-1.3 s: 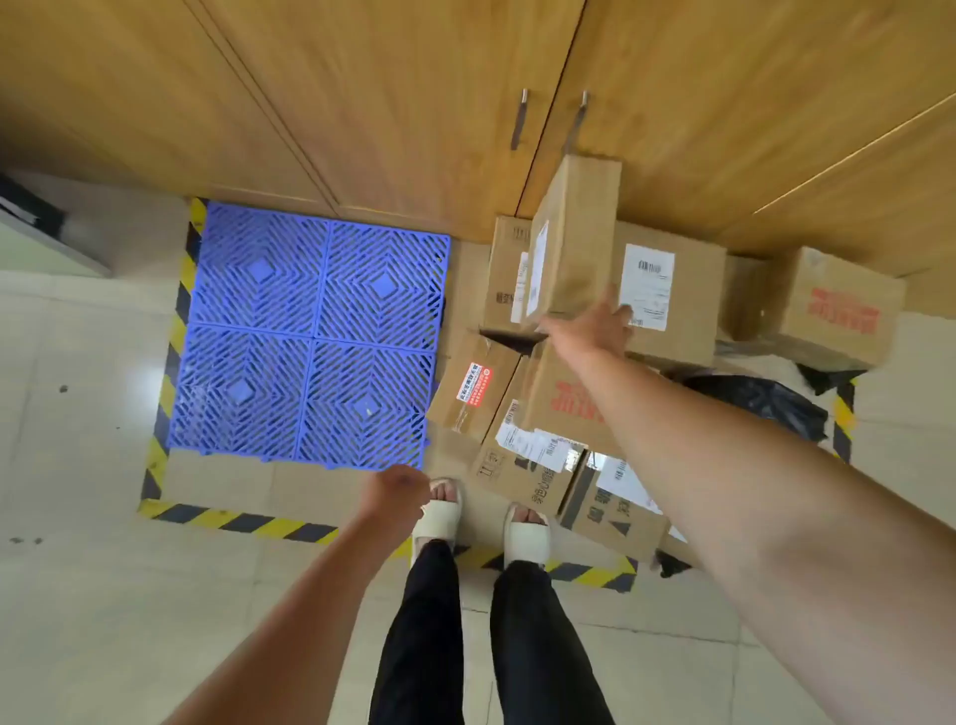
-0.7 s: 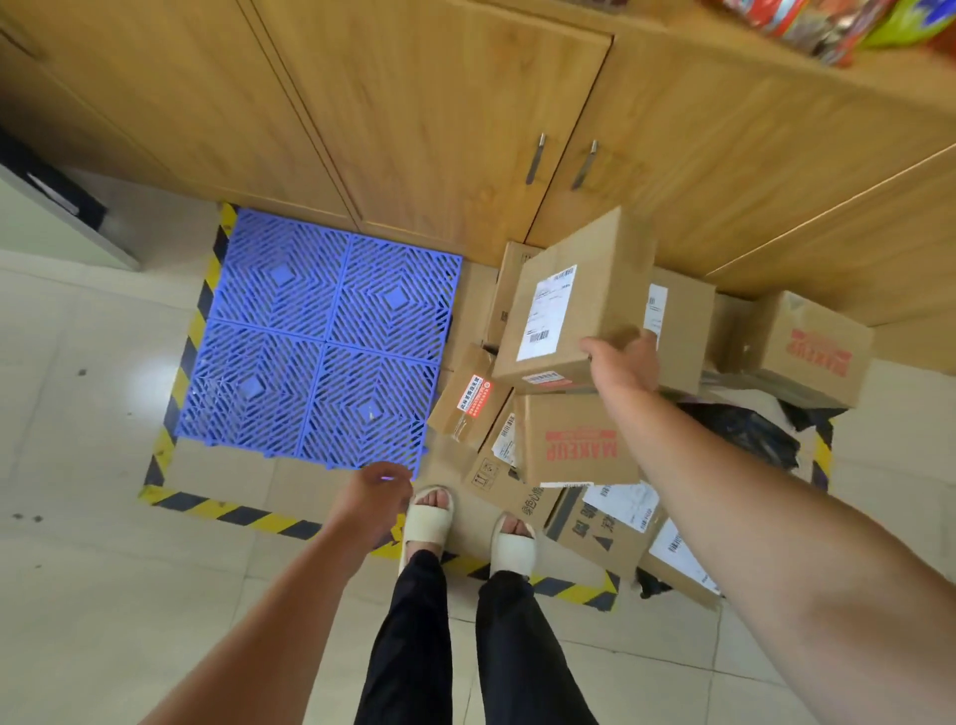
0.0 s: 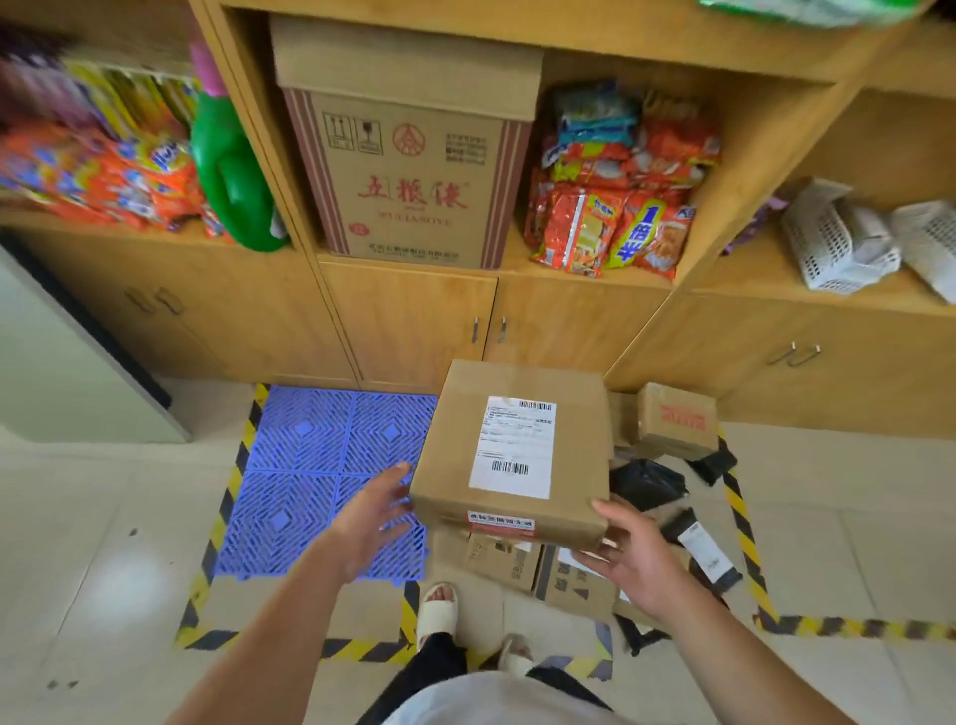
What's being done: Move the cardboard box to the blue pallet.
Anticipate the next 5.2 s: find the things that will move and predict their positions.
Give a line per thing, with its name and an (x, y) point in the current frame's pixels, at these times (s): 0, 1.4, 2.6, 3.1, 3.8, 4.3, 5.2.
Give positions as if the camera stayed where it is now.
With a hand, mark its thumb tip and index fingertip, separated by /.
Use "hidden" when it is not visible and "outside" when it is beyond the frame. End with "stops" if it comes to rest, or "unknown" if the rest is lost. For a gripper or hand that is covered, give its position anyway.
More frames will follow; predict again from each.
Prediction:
flat cardboard box with white label and red sticker: (515, 448) (185, 645) (153, 478) (272, 462) (303, 412) (301, 413) (294, 411)
left hand: (408, 468)/(418, 470) outside (17, 469)/(32, 471) (202, 465)/(209, 459) (243, 432)/(242, 425) (241, 449)/(236, 438) (62, 474)/(80, 478)
right hand: (589, 506)/(588, 497) (224, 713)/(231, 710) (156, 489)/(161, 494) (278, 477)/(277, 466) (303, 438)/(321, 433) (303, 432)/(322, 434) (181, 484)/(183, 487)

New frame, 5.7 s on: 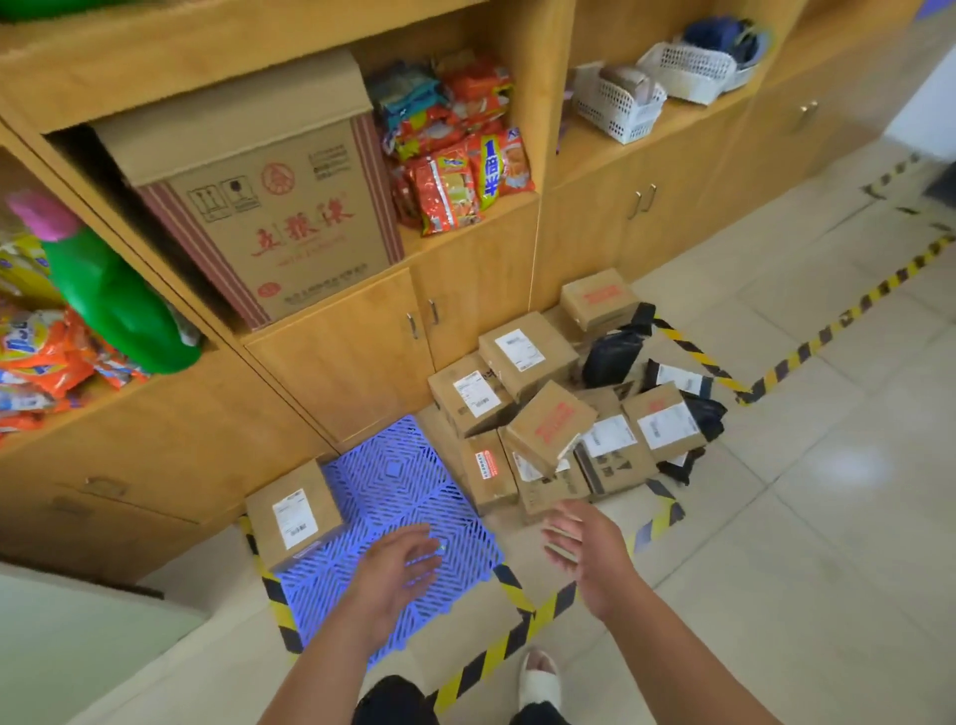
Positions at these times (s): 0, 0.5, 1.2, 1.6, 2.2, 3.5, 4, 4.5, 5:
plain cardboard box with white label: (527, 354) (527, 354) (527, 354) (527, 354) (527, 349) (586, 360) (638, 379) (612, 483) (532, 692)
left hand: (420, 537)/(433, 533) (542, 413)/(547, 415) (601, 352)/(599, 361) (612, 374)/(612, 381) (518, 377)/(509, 381) (557, 377)/(552, 384) (658, 418)/(653, 421) (725, 576)/(654, 597) outside
right hand: (557, 508)/(548, 516) (672, 395)/(660, 399) (713, 308)/(701, 317) (675, 323)/(671, 333) (558, 343)/(564, 340) (624, 299)/(620, 306) (668, 319)/(673, 313) (648, 381)/(633, 373) (546, 550)/(525, 542)

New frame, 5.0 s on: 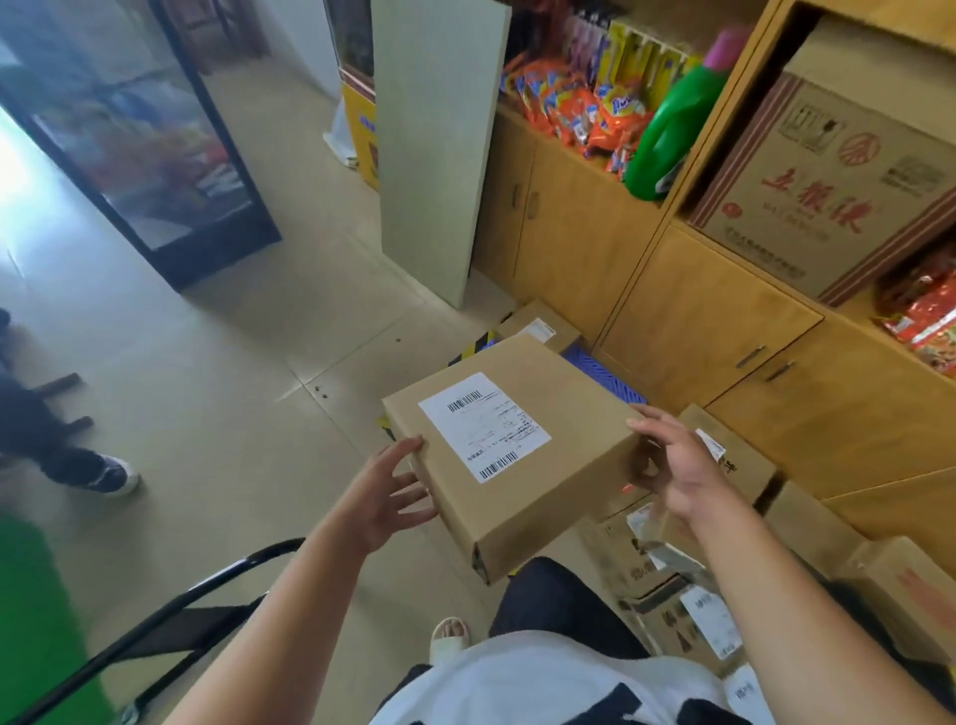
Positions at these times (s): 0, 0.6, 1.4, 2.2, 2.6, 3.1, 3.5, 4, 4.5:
plain cardboard box with white label: (515, 448) (446, 328) (462, 326) (550, 331) (553, 334) (552, 334) (537, 333) stops
left hand: (428, 444)/(423, 448) (386, 277)/(381, 290) (445, 265)/(445, 273) (515, 310)/(522, 303) (515, 316)/(518, 306) (515, 309)/(509, 306) (484, 336)/(489, 340) (481, 329)/(486, 336) (583, 396)/(586, 405)
right hand: (625, 427)/(625, 411) (523, 293)/(528, 296) (488, 324)/(494, 321) (544, 345)/(554, 347) (545, 344)/(553, 351) (542, 352)/(552, 368) (506, 362)/(506, 360) (508, 406)/(510, 401) (600, 512)/(597, 505)

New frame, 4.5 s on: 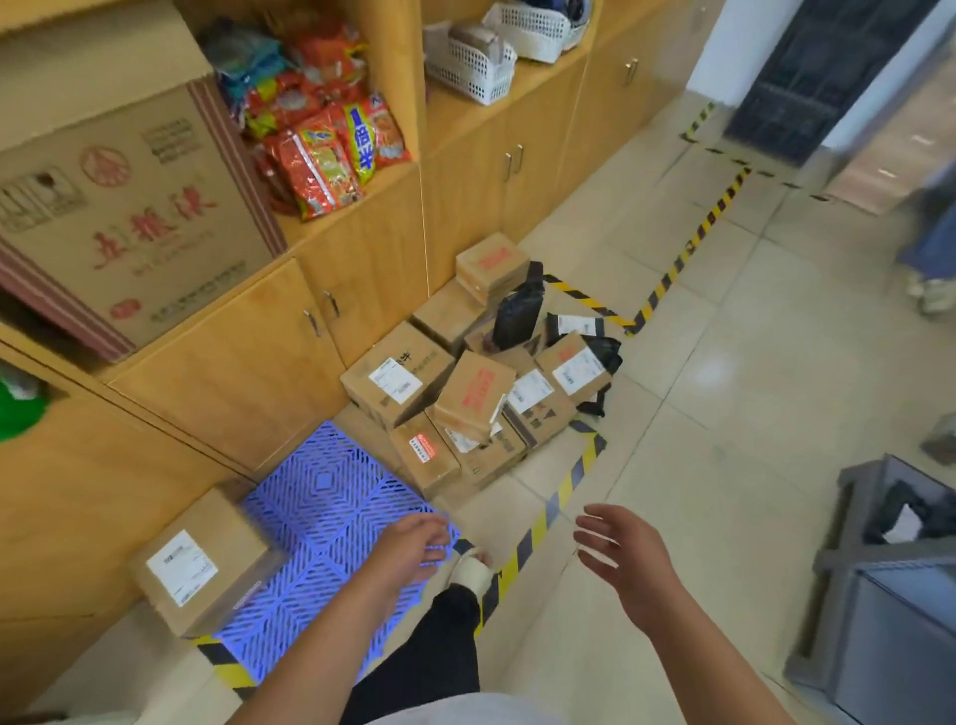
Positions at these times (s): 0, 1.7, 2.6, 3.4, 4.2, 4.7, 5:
cardboard box with black stripe: (530, 396) (530, 396) (538, 392) (596, 377) (580, 302) (588, 401) (581, 506)
left hand: (442, 528)/(450, 523) (573, 413)/(573, 415) (551, 426)/(541, 433) (588, 392)/(574, 395) (571, 292)/(571, 287) (604, 439)/(600, 448) (613, 600)/(606, 597)
right hand: (594, 515)/(581, 516) (599, 382)/(601, 385) (576, 405)/(577, 406) (613, 349)/(613, 351) (599, 230)/(586, 252) (584, 331)/(570, 342) (592, 435)/(576, 435)

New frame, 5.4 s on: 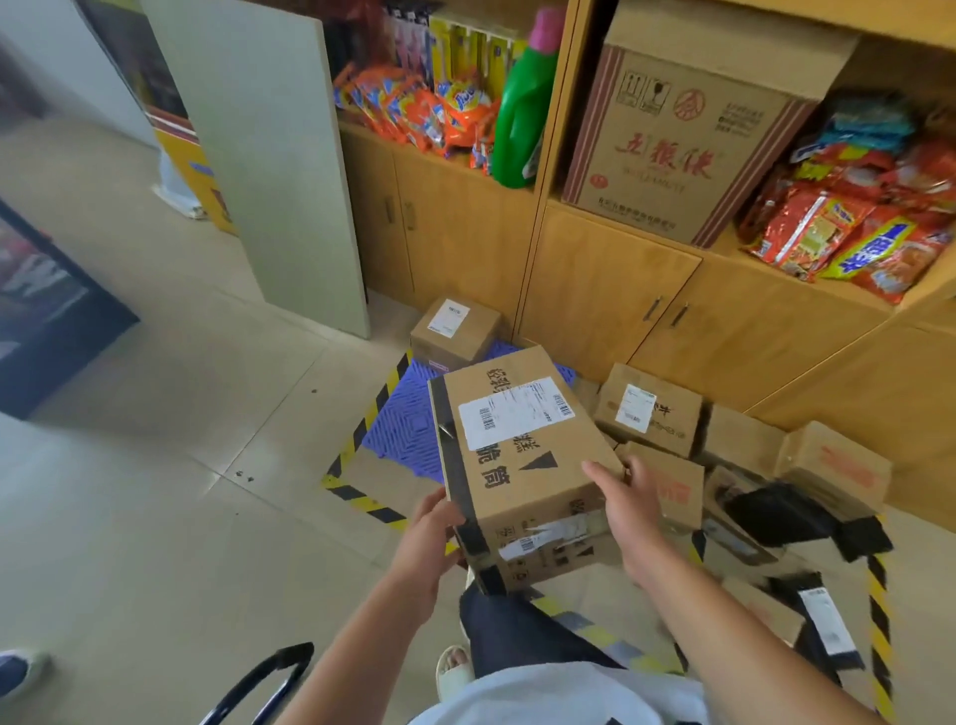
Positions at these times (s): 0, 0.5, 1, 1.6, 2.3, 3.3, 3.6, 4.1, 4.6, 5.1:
cardboard box with black stripe: (523, 463) (445, 370) (463, 414) (498, 404) (527, 377) (530, 357) (526, 358) stops
small cardboard box with red MAKEUP print: (668, 486) (668, 486) (668, 486) (668, 486) (668, 486) (668, 486) (668, 486) (668, 486) (668, 486) (641, 464)
left hand: (467, 514)/(467, 491) (392, 394)/(391, 382) (425, 433)/(426, 426) (478, 430)/(482, 428) (428, 333)/(409, 322) (429, 330)/(419, 333) (436, 324)/(416, 318) (530, 385)/(534, 386) (580, 459)/(586, 453) (609, 465)/(613, 448)
right hand: (587, 458)/(597, 457) (489, 384)/(500, 384) (499, 432)/(506, 432) (540, 411)/(551, 404) (524, 397)/(510, 362) (526, 377)/(512, 343) (517, 385)/(516, 350) (566, 426)/(570, 421) (624, 489)/(641, 495) (657, 483)/(673, 493)

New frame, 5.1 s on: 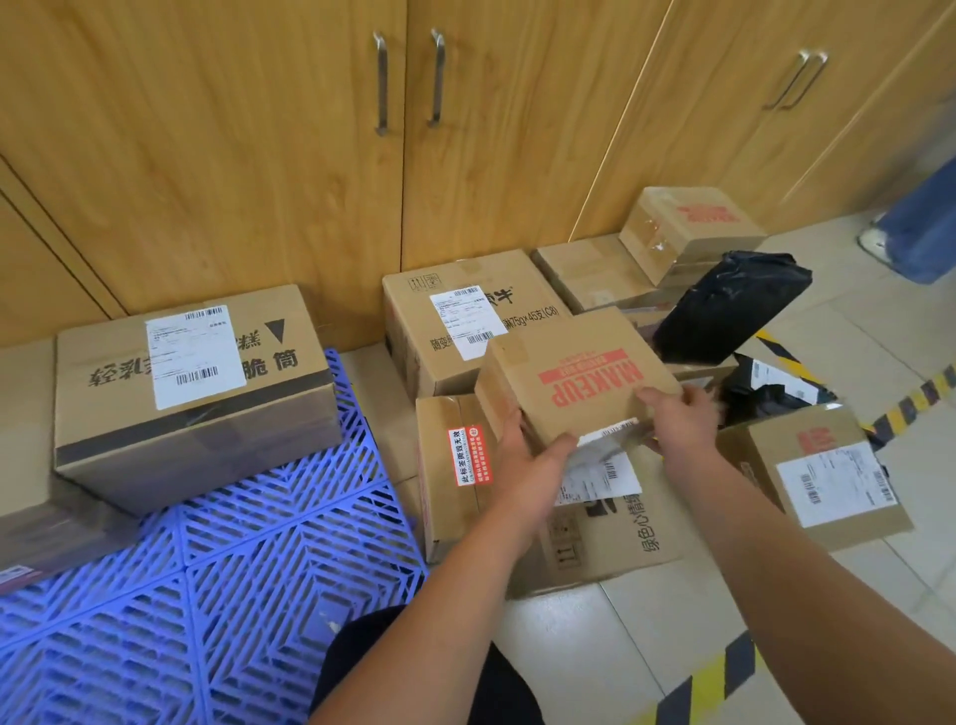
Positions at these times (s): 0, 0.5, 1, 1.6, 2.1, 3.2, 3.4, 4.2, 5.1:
small cardboard box with red MAKEUP print: (580, 386) (492, 301) (489, 291) (489, 291) (489, 291) (489, 291) (489, 291) hidden hidden
long cardboard box with black Chinese print: (593, 508) (593, 508) (590, 474) (604, 496) (606, 531) (714, 494) (557, 393) outside outside
left hand: (576, 435)/(545, 398) (477, 353)/(446, 335) (546, 490)/(541, 476) (530, 552)/(517, 568) (531, 639)/(511, 636) (559, 485)/(557, 498) (396, 395)/(413, 409) unknown
right hand: (638, 390)/(662, 384) (561, 305)/(587, 281) (595, 479)/(663, 485) (620, 536)/(679, 552) (607, 500)/(664, 447) (762, 373)/(836, 388) (625, 310)/(694, 318) outside (98, 604)/(202, 580)

